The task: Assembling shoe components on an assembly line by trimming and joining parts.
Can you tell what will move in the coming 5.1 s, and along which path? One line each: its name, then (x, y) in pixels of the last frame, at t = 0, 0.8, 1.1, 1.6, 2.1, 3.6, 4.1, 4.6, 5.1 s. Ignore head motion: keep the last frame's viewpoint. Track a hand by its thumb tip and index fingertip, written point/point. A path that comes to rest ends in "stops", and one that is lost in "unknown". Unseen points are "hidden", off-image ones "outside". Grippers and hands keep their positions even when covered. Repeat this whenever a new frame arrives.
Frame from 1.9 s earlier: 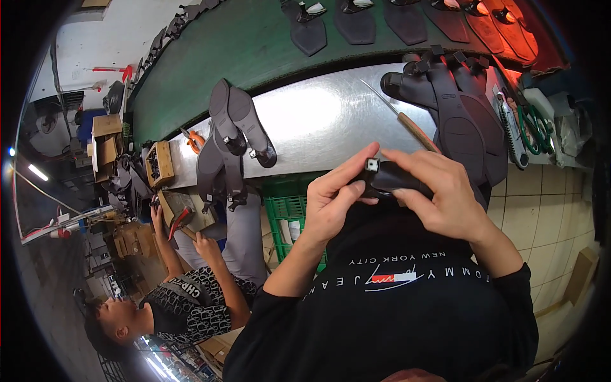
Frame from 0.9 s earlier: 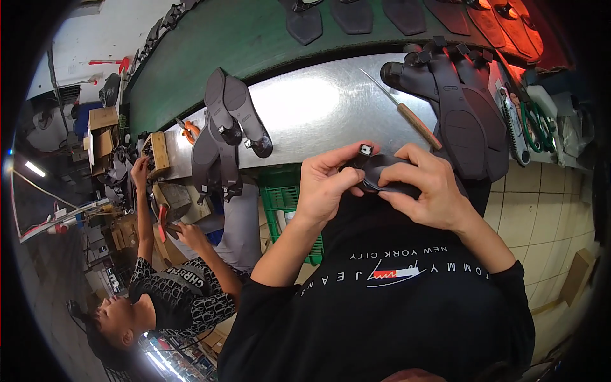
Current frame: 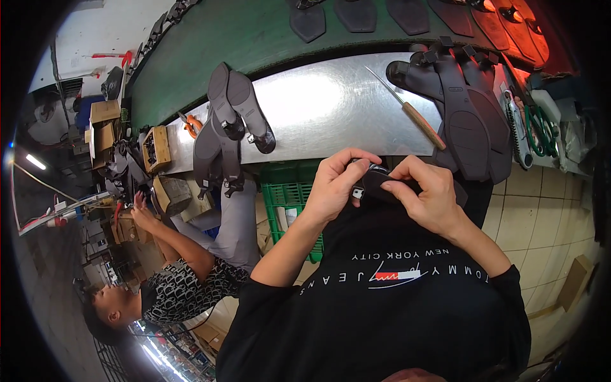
black shoe sole with heel: (384, 183) (369, 191) (309, 99) (336, 105) (362, 103) (360, 79) (313, 75) (196, 94) (220, 100)
wooden-handled awl: (407, 107) (407, 107) (407, 107) (385, 131) (365, 152) (344, 196) (352, 170) (387, 146) (413, 105)
left hand: (365, 161)/(375, 161) (360, 182)/(365, 176) (250, 153)/(255, 140) (299, 139)/(309, 141) (323, 138)/(335, 141) (254, 133)/(296, 148) (304, 126)/(320, 142) (181, 147)/(201, 130) (249, 39)/(227, 36)
right hand: (390, 184)/(400, 177) (384, 189)/(387, 185) (417, 100)/(413, 90) (395, 160)/(382, 137) (372, 165)/(363, 136) (354, 200)/(350, 197) (356, 177)/(365, 177) (391, 152)/(394, 155) (422, 112)/(418, 104)

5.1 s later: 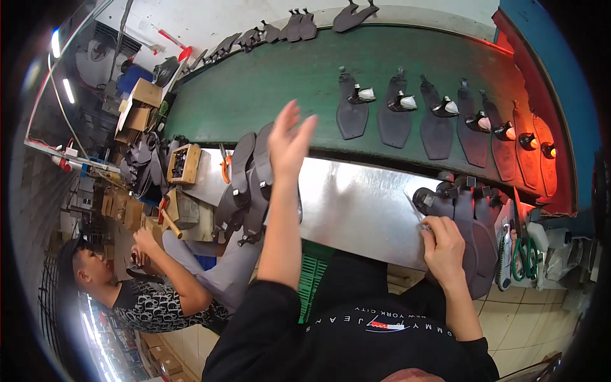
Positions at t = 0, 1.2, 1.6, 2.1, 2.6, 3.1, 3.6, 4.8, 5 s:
black shoe sole: (352, 108) (445, 236) (409, 268) (398, 272) (396, 270) (388, 273) (385, 274) (392, 266) (388, 265)
glossy black shoe heel: (361, 95) (392, 263) (374, 268) (372, 269) (371, 268) (369, 272) (375, 277) (378, 264) (378, 262)
left hand: (311, 120)/(291, 105) (378, 263)/(385, 244) (361, 267)/(367, 247) (364, 275)/(371, 254) (364, 274)/(371, 255) (363, 281)/(374, 265) (358, 276)/(376, 266) (370, 270)/(384, 247) (373, 267)/(385, 246)
right hand: (429, 232)/(428, 224) (457, 258)/(438, 233) (399, 300)/(415, 272) (401, 301)/(404, 274) (401, 298)/(402, 272) (398, 298)/(398, 274) (398, 295)/(397, 275) (394, 293)/(392, 280) (389, 295)/(393, 281)

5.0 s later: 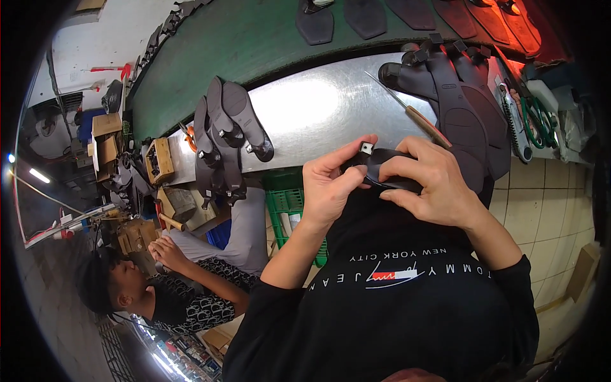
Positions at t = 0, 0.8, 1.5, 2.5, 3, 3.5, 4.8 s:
wooden-handled awl: (409, 109) (409, 109) (409, 109) (391, 120) (371, 147) (388, 164) (383, 149)
black shoe sole: (388, 166) (387, 181) (381, 188) (317, 101) (366, 91) (408, 107) (215, 86)
glossy black shoe heel: (367, 160) (362, 180) (356, 190) (302, 162) (339, 167) (332, 165) (238, 151)
left hand: (362, 168)/(366, 138) (358, 171)/(374, 153) (372, 175)/(375, 175) (293, 141)/(302, 135) (321, 130)/(336, 136) (280, 136)/(333, 148) (201, 151)/(220, 137)
right hand: (394, 195)/(391, 175) (396, 181)/(404, 173) (389, 185)/(394, 177) (398, 129)/(389, 109) (384, 157)/(368, 136) (384, 163)/(362, 148) (384, 158)/(387, 162)

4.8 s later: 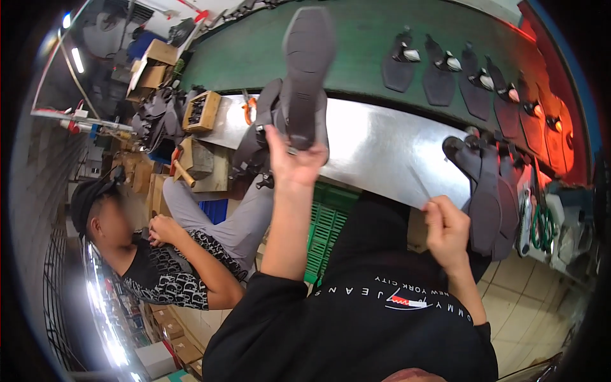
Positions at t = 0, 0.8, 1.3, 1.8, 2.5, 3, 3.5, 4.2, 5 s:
wooden-handled awl: (429, 201) (449, 175) (453, 177) (454, 181) stops
black shoe sole: (305, 76) (264, 110) stops
glossy black shoe heel: (298, 143) (272, 133) stops
black shoe sole: (398, 65) (398, 65) (398, 65) (442, 206) (472, 239) (461, 237) (455, 244) (452, 247) (420, 216)
glossy black shoe heel: (407, 54) (407, 54) (406, 59) (449, 189) (303, 133) (268, 130) (266, 133) (266, 135) (395, 206)
left hand: (266, 125)/(291, 122) (392, 81)/(389, 75) (403, 59)/(397, 51) (439, 186)/(443, 168) (311, 136)/(305, 124) (275, 132)/(267, 123) (274, 135)/(268, 126) (265, 132)/(260, 121) (388, 203)/(394, 182)
right hand: (425, 208)/(425, 212) (452, 185)/(451, 168) (452, 185)/(453, 164) (481, 178)/(473, 149) (469, 217)/(481, 199) (461, 213)/(469, 190) (459, 211)/(467, 190) (452, 208)/(459, 189) (426, 233)/(432, 203)

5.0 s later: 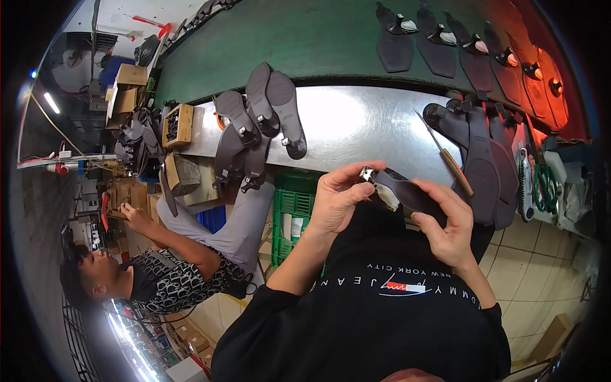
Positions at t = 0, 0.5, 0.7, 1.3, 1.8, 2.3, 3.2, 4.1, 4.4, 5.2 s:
black shoe sole: (412, 195) (409, 197) (407, 196) (403, 207) (408, 204) (407, 199) (408, 205) (402, 218) (397, 218) (366, 128)
glossy black shoe heel: (381, 190) (381, 188) (381, 185) (386, 201) (392, 196) (391, 191) (386, 196) (381, 214) (375, 214) (339, 178)
left hand: (372, 188)/(376, 165) (376, 189)/(380, 163) (377, 193)/(379, 166) (374, 210)/(385, 188) (378, 207)/(393, 182) (380, 202)/(392, 172) (379, 194)/(391, 169) (392, 207)/(397, 205) (393, 207)/(391, 207) (332, 160)/(343, 157)
right hand: (418, 215)/(419, 183) (416, 214)/(415, 183) (416, 215)/(415, 183) (415, 223)/(412, 194) (414, 217)/(413, 183) (414, 214)/(409, 204) (403, 228)/(407, 214) (407, 219)/(419, 213) (405, 220)/(411, 215) (444, 151)/(437, 135)

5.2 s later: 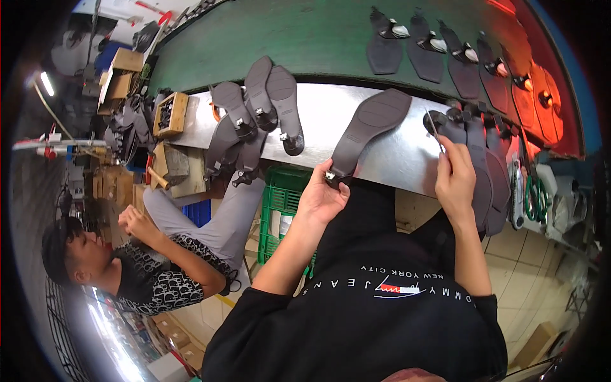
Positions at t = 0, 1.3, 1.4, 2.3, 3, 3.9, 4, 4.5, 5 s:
wooden-handled awl: (443, 150) (414, 209) (415, 216) (385, 210) (449, 176) (426, 156) stops
black shoe sole: (366, 129) (432, 180) (429, 177) (414, 100) (240, 104) stops
glossy black shoe heel: (335, 178) (364, 199) (356, 200) (358, 195) (241, 141) stops
black shoe sole with heel: (386, 44) (386, 44) (386, 44) (386, 44) (386, 44) (374, 41) (377, 40) (374, 51) (378, 52)
left hand: (330, 158)/(340, 156) (320, 165)/(372, 185) (301, 170)/(363, 186) (329, 144)/(364, 172) (233, 133)/(210, 133) (384, 49)/(374, 39) (385, 50)/(376, 40) (382, 48)/(377, 40) (378, 46)/(372, 37)
right hand: (442, 157)/(436, 141) (413, 208)/(396, 199) (411, 220)/(395, 217) (380, 225)/(386, 228) (448, 180)/(444, 177) (424, 167)/(425, 147) (426, 167)/(428, 146) (454, 280)/(449, 280) (400, 317)/(395, 317)

